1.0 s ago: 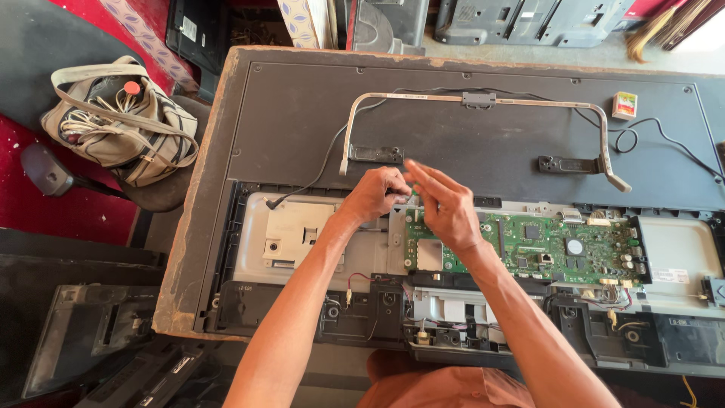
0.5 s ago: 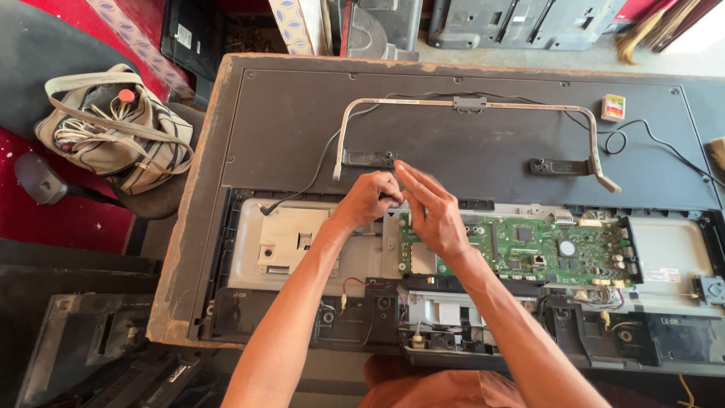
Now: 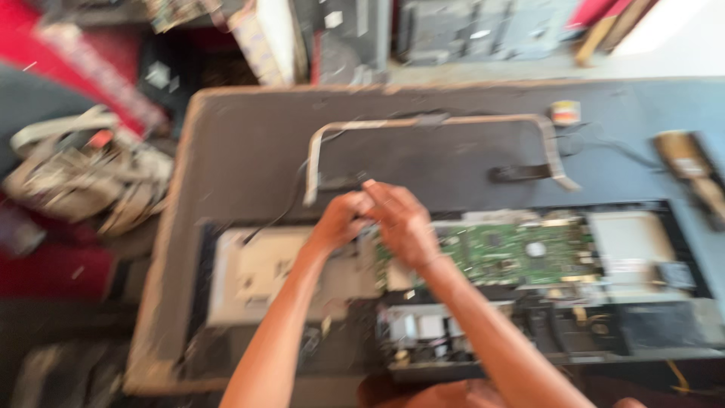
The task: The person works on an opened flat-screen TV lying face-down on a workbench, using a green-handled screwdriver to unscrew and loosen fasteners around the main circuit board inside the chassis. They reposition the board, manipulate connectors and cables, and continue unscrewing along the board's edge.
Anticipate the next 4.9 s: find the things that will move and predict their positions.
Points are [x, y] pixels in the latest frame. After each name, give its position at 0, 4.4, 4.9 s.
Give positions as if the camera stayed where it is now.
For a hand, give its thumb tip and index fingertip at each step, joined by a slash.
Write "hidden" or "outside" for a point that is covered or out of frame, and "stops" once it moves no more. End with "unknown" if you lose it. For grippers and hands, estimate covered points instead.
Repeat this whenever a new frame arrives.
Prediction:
left hand: [370, 224]/[368, 215] [417, 285]/[418, 268] [474, 301]/[480, 278]
right hand: [386, 221]/[371, 188] outside [605, 278]/[597, 276]

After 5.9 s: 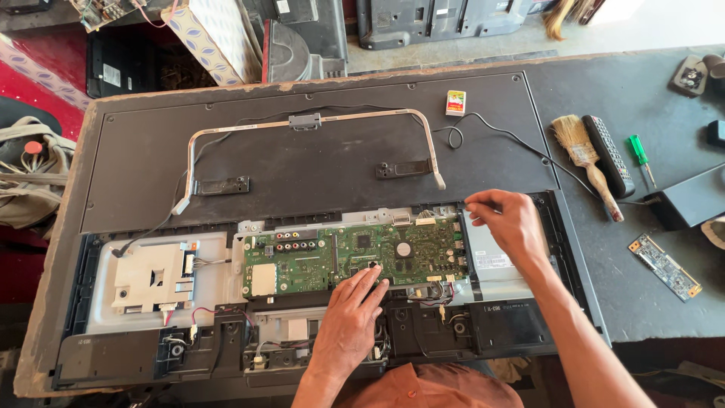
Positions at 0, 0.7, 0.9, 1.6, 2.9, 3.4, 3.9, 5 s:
left hand: [377, 312]/[385, 282] [389, 311]/[395, 287] [441, 318]/[433, 306] [443, 295]/[446, 289] [436, 287]/[434, 277] [436, 286]/[433, 278] [438, 286]/[435, 275] [432, 287]/[431, 279]
right hand: [471, 207]/[469, 204] [495, 235]/[492, 231] [489, 281]/[488, 275] [466, 286]/[473, 274] [455, 290]/[465, 271] [450, 290]/[458, 273] [453, 288]/[464, 273] [457, 291]/[462, 277]

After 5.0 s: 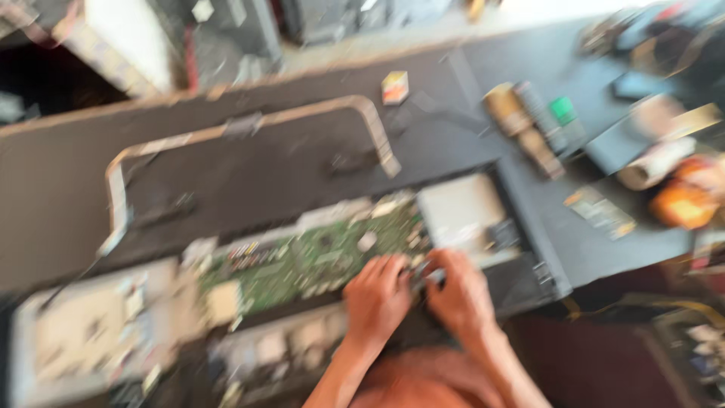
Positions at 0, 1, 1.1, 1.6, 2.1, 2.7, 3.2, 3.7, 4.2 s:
green-handled screwdriver: [566, 118] [594, 99] [574, 145] [444, 264] [439, 263] [435, 267] stops
left hand: [405, 273]/[403, 265] [404, 282]/[404, 281] [406, 279]/[405, 278] [409, 274]/[410, 272] stops
right hand: [430, 272]/[433, 258] [582, 116]/[594, 89] [557, 161]/[587, 132] [442, 271]/[453, 253] [438, 269]/[450, 251] [438, 267]/[443, 243] [438, 268]/[444, 248] [436, 268]/[441, 251] [438, 266]/[446, 242]

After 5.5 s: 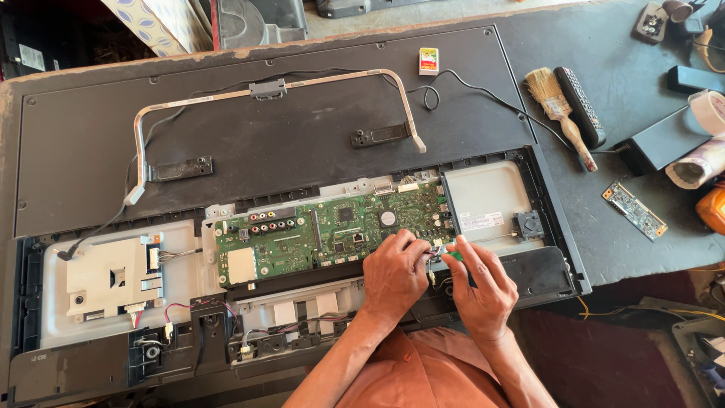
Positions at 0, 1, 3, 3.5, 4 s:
left hand: [426, 252]/[427, 250] [421, 258]/[444, 251] unknown

